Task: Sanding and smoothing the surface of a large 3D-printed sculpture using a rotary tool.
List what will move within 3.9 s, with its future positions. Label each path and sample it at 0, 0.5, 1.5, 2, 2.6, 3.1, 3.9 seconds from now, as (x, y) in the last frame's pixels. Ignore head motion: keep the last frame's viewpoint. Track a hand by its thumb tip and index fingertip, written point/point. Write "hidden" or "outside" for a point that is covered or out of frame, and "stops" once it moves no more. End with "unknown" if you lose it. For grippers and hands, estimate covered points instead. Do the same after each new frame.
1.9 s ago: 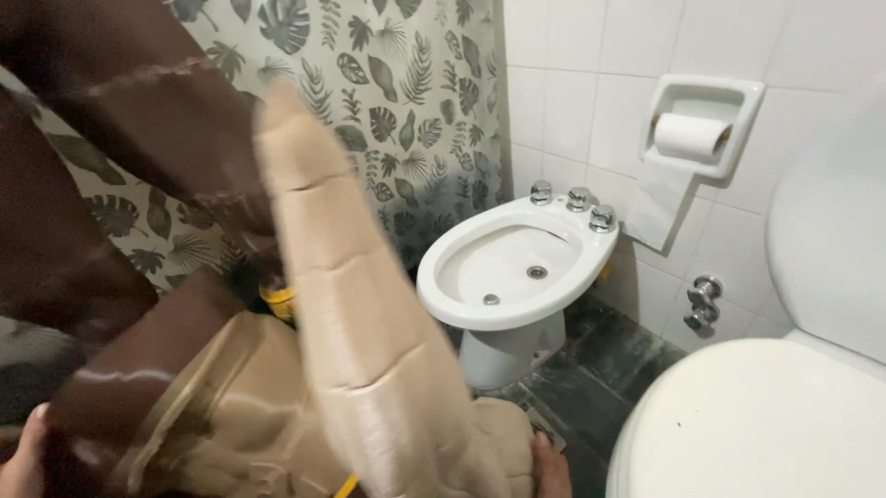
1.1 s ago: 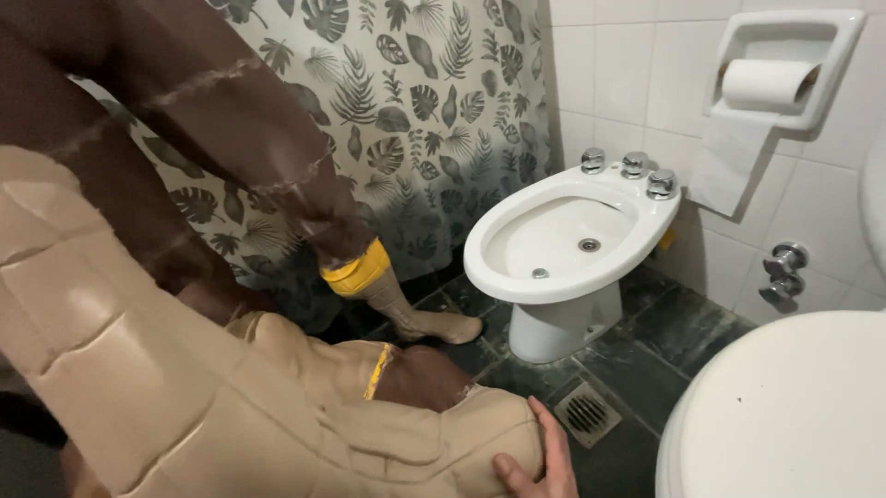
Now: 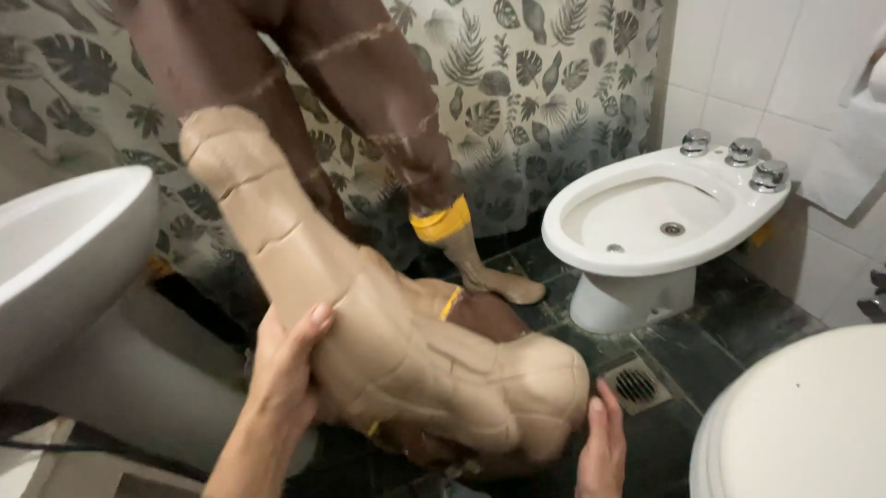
beige and brown sculpture torso with arm: (395, 353) (381, 375) (327, 373) (370, 364) (378, 367) (376, 371) (372, 374)
red and black corded rotary tool: hidden hidden hidden outside (586, 428) (595, 409) (579, 427)
left hand: (321, 313)/(323, 280) (334, 297)/(335, 263) (351, 330)/(341, 267) (320, 236)/(325, 201) (342, 245)/(334, 216) (324, 254)/(331, 224) (325, 255)/(329, 223)
right hand: (593, 404)/(601, 390) (546, 491)/(548, 462) (705, 466)/(705, 420) outside (620, 438)/(645, 398) (637, 418)/(647, 382) (613, 432)/(629, 398)

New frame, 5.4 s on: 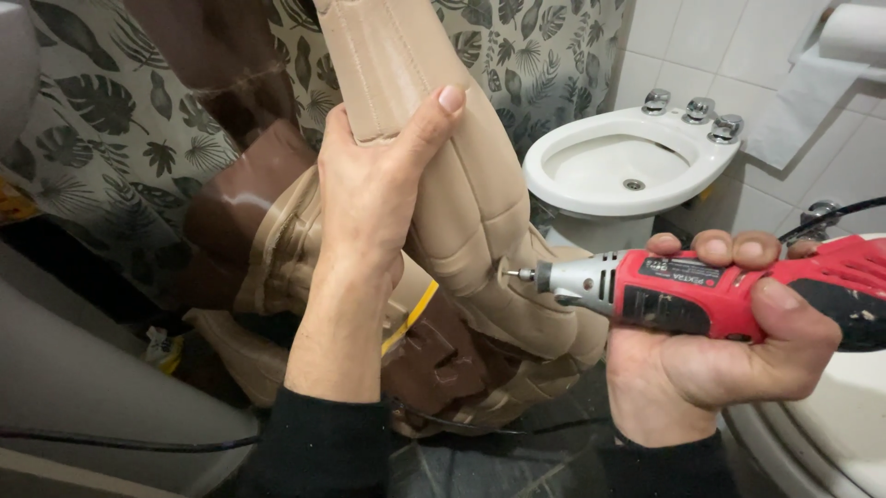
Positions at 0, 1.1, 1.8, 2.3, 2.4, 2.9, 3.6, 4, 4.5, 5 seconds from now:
beige and brown sculpture torso with arm: (460, 274) (466, 265) (474, 266) (472, 263) (472, 262) (475, 261) (475, 254) (472, 250) (469, 250) (461, 251)
red and black corded rotary tool: (713, 293) (721, 290) (694, 231) (669, 227) (664, 229) (675, 239) (690, 269) (692, 275) (696, 284) (687, 299)
left hand: (452, 96)/(393, 97) (448, 98)/(402, 91) (430, 115)/(399, 83) (432, 111)/(402, 79) (435, 111)/(405, 78) (440, 106)/(400, 77) (442, 97)/(416, 86) (443, 92)/(409, 85) stops
right hand: (765, 293)/(768, 268) (774, 279)/(796, 243) (765, 201)/(740, 189) (727, 190)/(699, 183) (724, 196)/(695, 192) (733, 211)/(705, 205) (754, 246)/(755, 218) (744, 256)/(755, 221) (742, 275)/(760, 236) (732, 296)/(751, 249)

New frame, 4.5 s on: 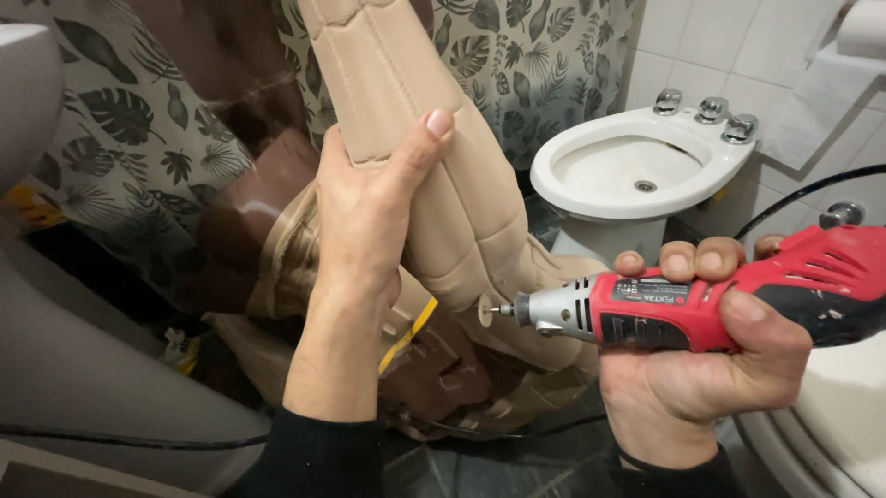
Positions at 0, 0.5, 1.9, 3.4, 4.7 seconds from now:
beige and brown sculpture torso with arm: (464, 270) (455, 272) (455, 280) (432, 292) (436, 291)
red and black corded rotary tool: (692, 307) (683, 323) (678, 328) outside outside
left hand: (437, 120)/(398, 112) (439, 123)/(404, 112) (439, 124)/(400, 109) (431, 136)/(367, 115) (425, 143)/(370, 117)
right hand: (737, 302)/(759, 260) (726, 324)/(748, 273) (724, 336)/(749, 295) outside outside

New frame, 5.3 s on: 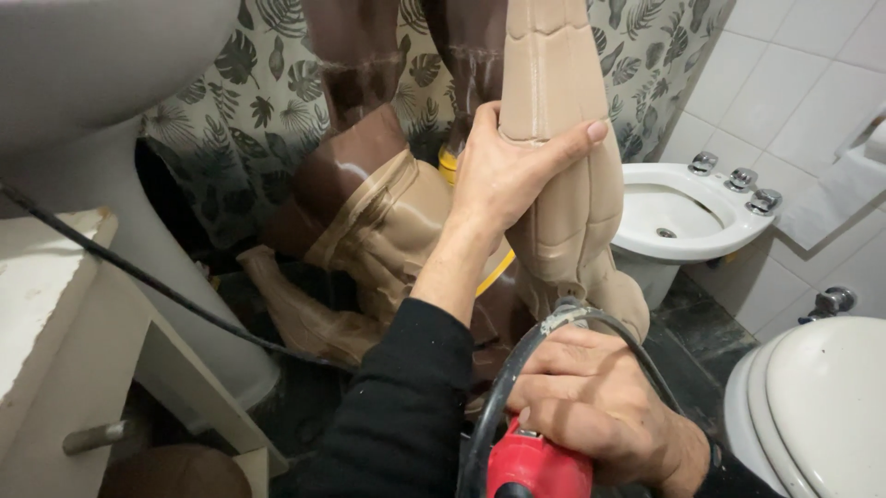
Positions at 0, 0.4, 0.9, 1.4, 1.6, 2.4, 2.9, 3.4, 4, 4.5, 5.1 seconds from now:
beige and brown sculpture torso with arm: (547, 256) (548, 247) (515, 258) (520, 248) (522, 250) (571, 245) (569, 257) (566, 253) (579, 255) (585, 256) (593, 257)
red and black corded rotary tool: (547, 422) (706, 392) (798, 455) (767, 452) (785, 460) (844, 308) outside outside (658, 439) (647, 419) (643, 424)
left hand: (596, 135)/(513, 110) (586, 140)/(522, 111) (492, 137)/(469, 119) (494, 114)/(462, 120) (487, 121)/(459, 122) (607, 129)/(536, 119) (586, 114)/(544, 108) (592, 120)/(514, 95) (620, 125)/(530, 91) (626, 131)/(544, 93) (642, 138)/(546, 100)
right hand: (526, 460)/(533, 418) (668, 392)/(726, 340) (803, 440)/(809, 423) (802, 444)/(777, 416) (834, 456)/(815, 424) (846, 286)/(830, 235) outside/(689, 489) outside (699, 445)/(685, 439) (688, 428)/(674, 423) (685, 432)/(671, 422)

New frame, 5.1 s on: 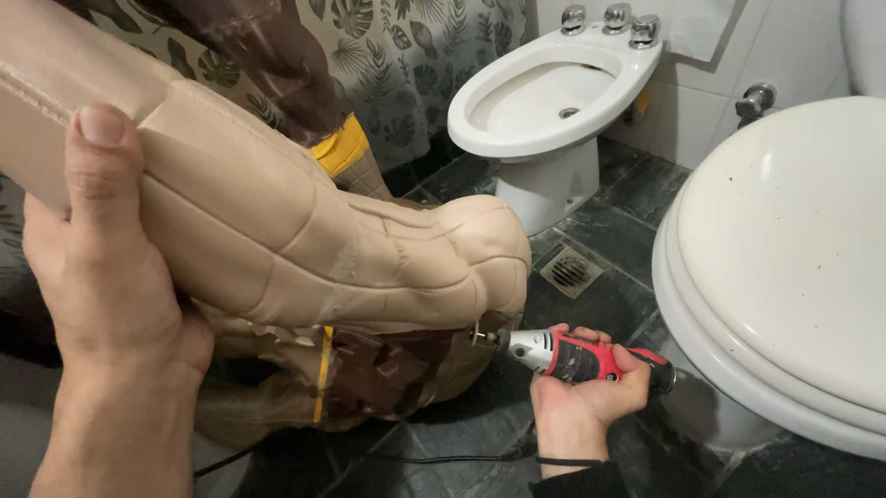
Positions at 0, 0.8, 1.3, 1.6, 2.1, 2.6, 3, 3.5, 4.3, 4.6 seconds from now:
beige and brown sculpture torso with arm: (307, 284) (308, 283) (273, 290) (242, 295) (248, 321) (245, 311) (245, 305) (124, 378) (159, 359) (152, 347)
red and black corded rotary tool: (581, 360) (576, 360) (570, 391) outside outside (399, 485) (352, 485) outside outside (292, 471)
left hand: (102, 136)/(110, 100) (99, 145)/(117, 94) (38, 132)/(91, 100) (9, 137)/(61, 138) (15, 147)/(31, 153) (11, 159)/(29, 114) outside/(29, 90) outside outside outside
right hand: (625, 349)/(609, 344) (624, 353)/(606, 345) (616, 396)/(625, 329) outside/(506, 437) outside outside outside/(293, 474) outside outside outside

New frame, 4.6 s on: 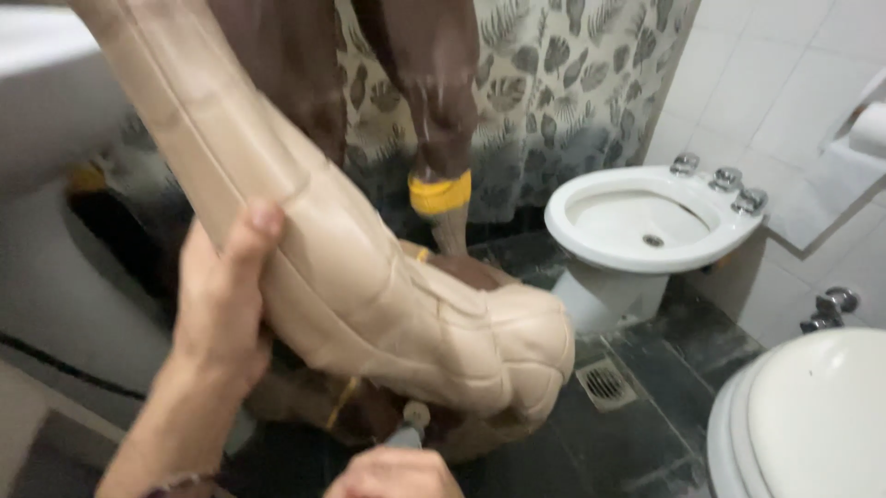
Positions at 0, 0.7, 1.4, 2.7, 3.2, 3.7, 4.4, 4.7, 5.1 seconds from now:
beige and brown sculpture torso with arm: (367, 325) (354, 293) (376, 275) (377, 280) (371, 279) stops
red and black corded rotary tool: (399, 457) (410, 446) (416, 455) (432, 450) (437, 448) (440, 450) (432, 456) (431, 463) (430, 470)
left hand: (267, 213)/(264, 172) (260, 163)/(268, 150) (290, 151)/(278, 150) (282, 159)/(272, 153) (277, 161)/(275, 151) (279, 155)/(275, 152) (280, 159)/(269, 150) (280, 159)/(270, 149) (277, 163)/(277, 152)
right hand: outside outside/(369, 490) outside/(369, 490) outside/(389, 487) outside/(396, 489) outside/(409, 497) outside outside outside

